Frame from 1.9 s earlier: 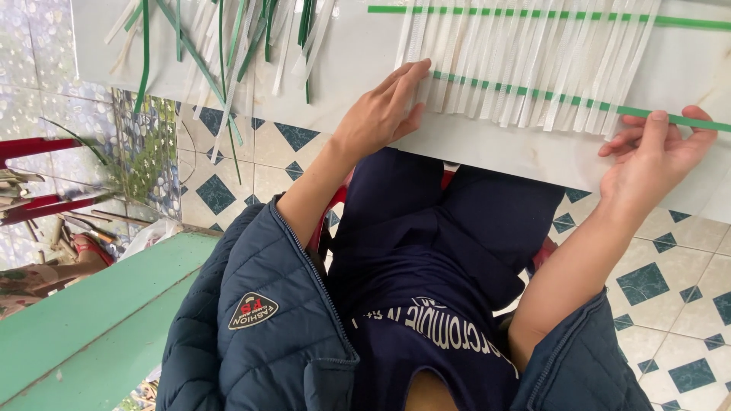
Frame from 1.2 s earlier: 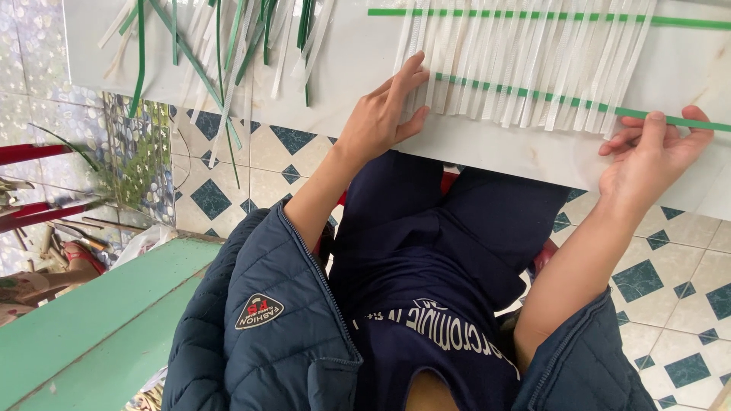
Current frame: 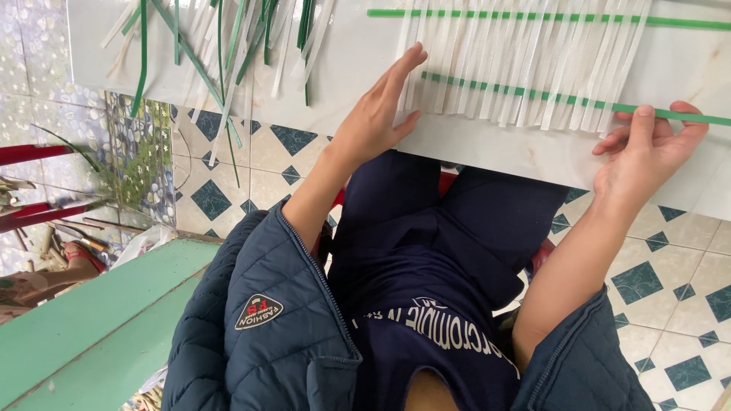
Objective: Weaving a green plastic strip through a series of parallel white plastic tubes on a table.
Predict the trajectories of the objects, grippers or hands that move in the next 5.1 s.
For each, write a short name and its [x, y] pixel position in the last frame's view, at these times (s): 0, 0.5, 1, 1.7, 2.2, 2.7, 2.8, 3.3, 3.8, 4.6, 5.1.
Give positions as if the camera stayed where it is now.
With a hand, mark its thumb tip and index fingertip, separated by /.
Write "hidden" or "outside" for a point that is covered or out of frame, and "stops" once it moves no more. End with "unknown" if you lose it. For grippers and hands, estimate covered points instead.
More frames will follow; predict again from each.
long green plastic strip: [588, 103] [588, 101] [596, 87] [597, 83] [597, 84] [598, 84] [599, 85] [594, 84] [596, 85] [588, 86] [587, 86]
left hand: [417, 110]/[417, 50] [411, 104]/[426, 54] [410, 96]/[431, 56] [413, 89]/[436, 53] [424, 94]/[441, 45] [415, 89]/[444, 53] [416, 90]/[443, 53] [422, 77]/[417, 76] [406, 85]/[423, 76] [411, 71]/[403, 100] [411, 75]/[404, 99]
right hand: [650, 107]/[668, 110] [651, 107]/[666, 109] [667, 94]/[685, 91] [666, 89]/[683, 87] [667, 90]/[686, 88] [668, 91]/[688, 90] [669, 91]/[691, 92] [668, 88]/[689, 90] [667, 90]/[689, 92] stops

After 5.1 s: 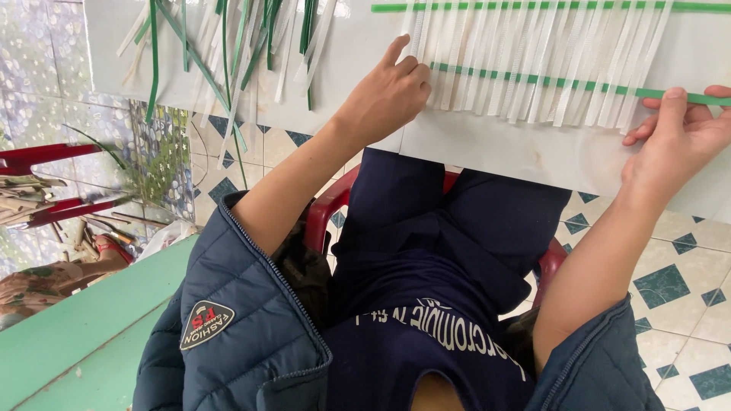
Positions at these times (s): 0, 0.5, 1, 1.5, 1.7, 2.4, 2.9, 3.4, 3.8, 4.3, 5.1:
left hand: [409, 79]/[401, 104] [411, 80]/[414, 93] [412, 86]/[412, 100] [410, 87]/[414, 103] [410, 99]/[413, 104] [406, 89]/[422, 82] [418, 86]/[421, 72] [428, 85]/[423, 56] [423, 86]/[414, 54] [414, 90]/[407, 43] [401, 114]/[405, 59]
right hand: [680, 94]/[702, 92] [681, 95]/[703, 93] [681, 94]/[702, 94] [681, 96]/[704, 94] [682, 94]/[703, 95] [680, 91]/[704, 96] [674, 91]/[702, 93] [669, 93]/[699, 96] [667, 91]/[695, 95] [666, 86]/[690, 93] [662, 87]/[686, 93]

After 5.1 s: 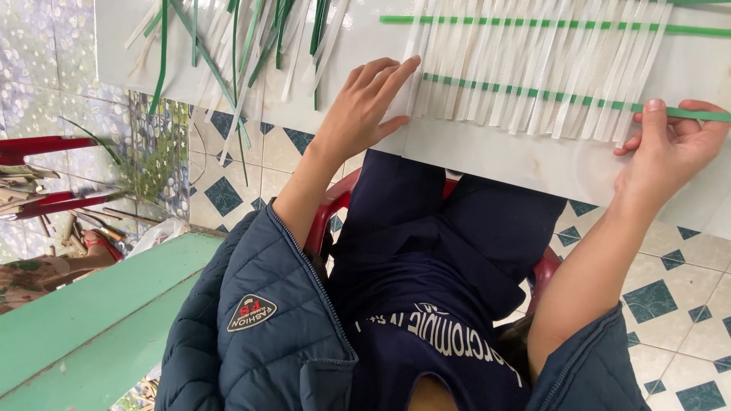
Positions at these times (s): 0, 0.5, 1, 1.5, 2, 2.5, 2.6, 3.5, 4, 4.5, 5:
long green plastic strip: [588, 100] [586, 101] [583, 101] [580, 99] [578, 104] [579, 106] [580, 106] [581, 101] [579, 109] [577, 115] [576, 105]
left hand: [407, 117]/[415, 62] [412, 107]/[413, 69] [401, 97]/[402, 69] [410, 100]/[405, 71] [413, 100]/[407, 74] [419, 101]/[413, 79] stops
right hand: [659, 101]/[681, 108] [656, 101]/[679, 108] [685, 108]/[667, 101] [672, 108]/[688, 111] [668, 112]/[686, 115] [670, 115]/[686, 119] [670, 116]/[687, 119] [675, 110]/[691, 115] [672, 121]/[689, 117] [669, 126]/[684, 129] [672, 113]/[683, 116]

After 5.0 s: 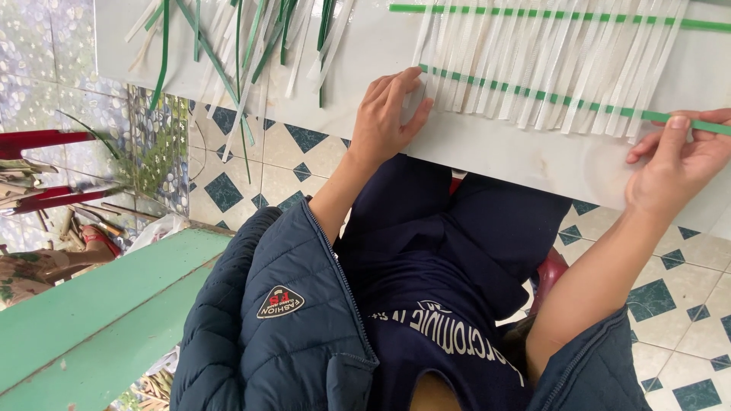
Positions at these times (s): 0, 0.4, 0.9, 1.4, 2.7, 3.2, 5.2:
long green plastic strip: [585, 105] [587, 98] [590, 107] [592, 105] [593, 101] [589, 99] [624, 113]
left hand: [429, 98]/[419, 73] [431, 100]/[419, 70] [429, 108]/[420, 59] [412, 75]/[427, 39] [415, 57]/[433, 33] [407, 56]/[428, 37] unknown
right hand: [683, 114]/[694, 118] [690, 111]/[693, 117] [683, 114]/[692, 123] [679, 115]/[691, 120] [683, 111]/[694, 116] [674, 107]/[686, 114] [655, 112]/[660, 110]

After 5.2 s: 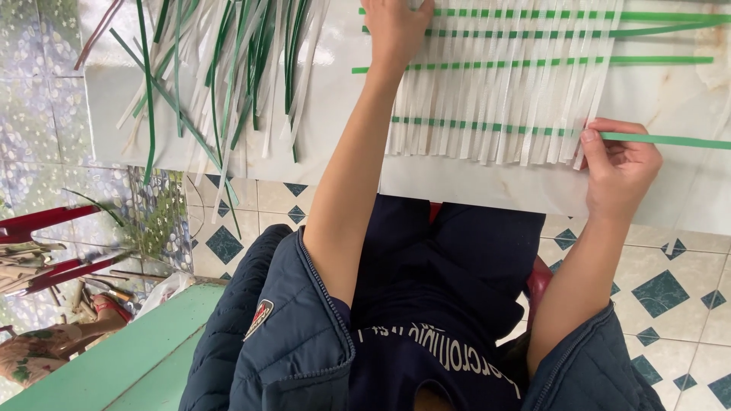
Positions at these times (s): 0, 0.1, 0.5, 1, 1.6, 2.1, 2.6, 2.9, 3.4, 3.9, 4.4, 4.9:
long green plastic strip: [560, 132] [559, 135] [562, 153] [556, 148] [545, 150] [522, 142] stops
right hand: [587, 128]/[592, 125] [590, 130]/[593, 128] [640, 146]/[616, 130] [633, 136]/[614, 142] [608, 141]/[587, 169] [623, 104]/[633, 73] [541, 90]/[560, 26] [540, 88]/[558, 30] [543, 86]/[562, 37] [543, 87]/[563, 39] [542, 82]/[562, 41] [543, 84]/[562, 47]

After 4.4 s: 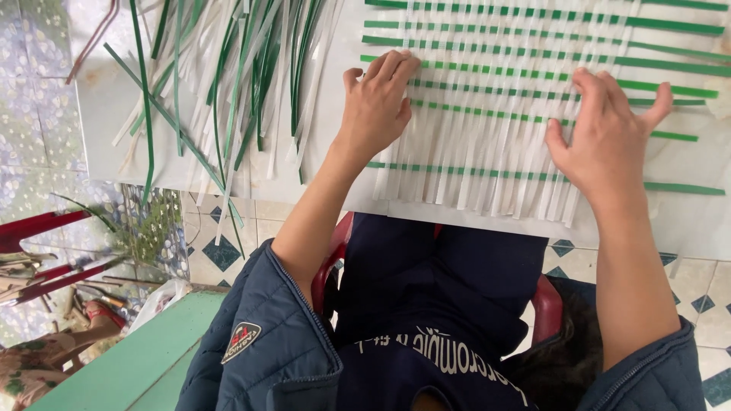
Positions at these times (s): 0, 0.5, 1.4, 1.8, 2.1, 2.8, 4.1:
left hand: [394, 100]/[416, 67] [414, 102]/[424, 61] [409, 106]/[419, 65] [408, 104]/[419, 66] [421, 110]/[421, 63] [417, 178]/[425, 71] [421, 154]/[420, 65]
right hand: [556, 117]/[578, 80] [556, 118]/[578, 84] [563, 120]/[580, 86] [563, 118]/[579, 86] [565, 124]/[582, 89] [514, 187]/[558, 82] [521, 168]/[563, 86]

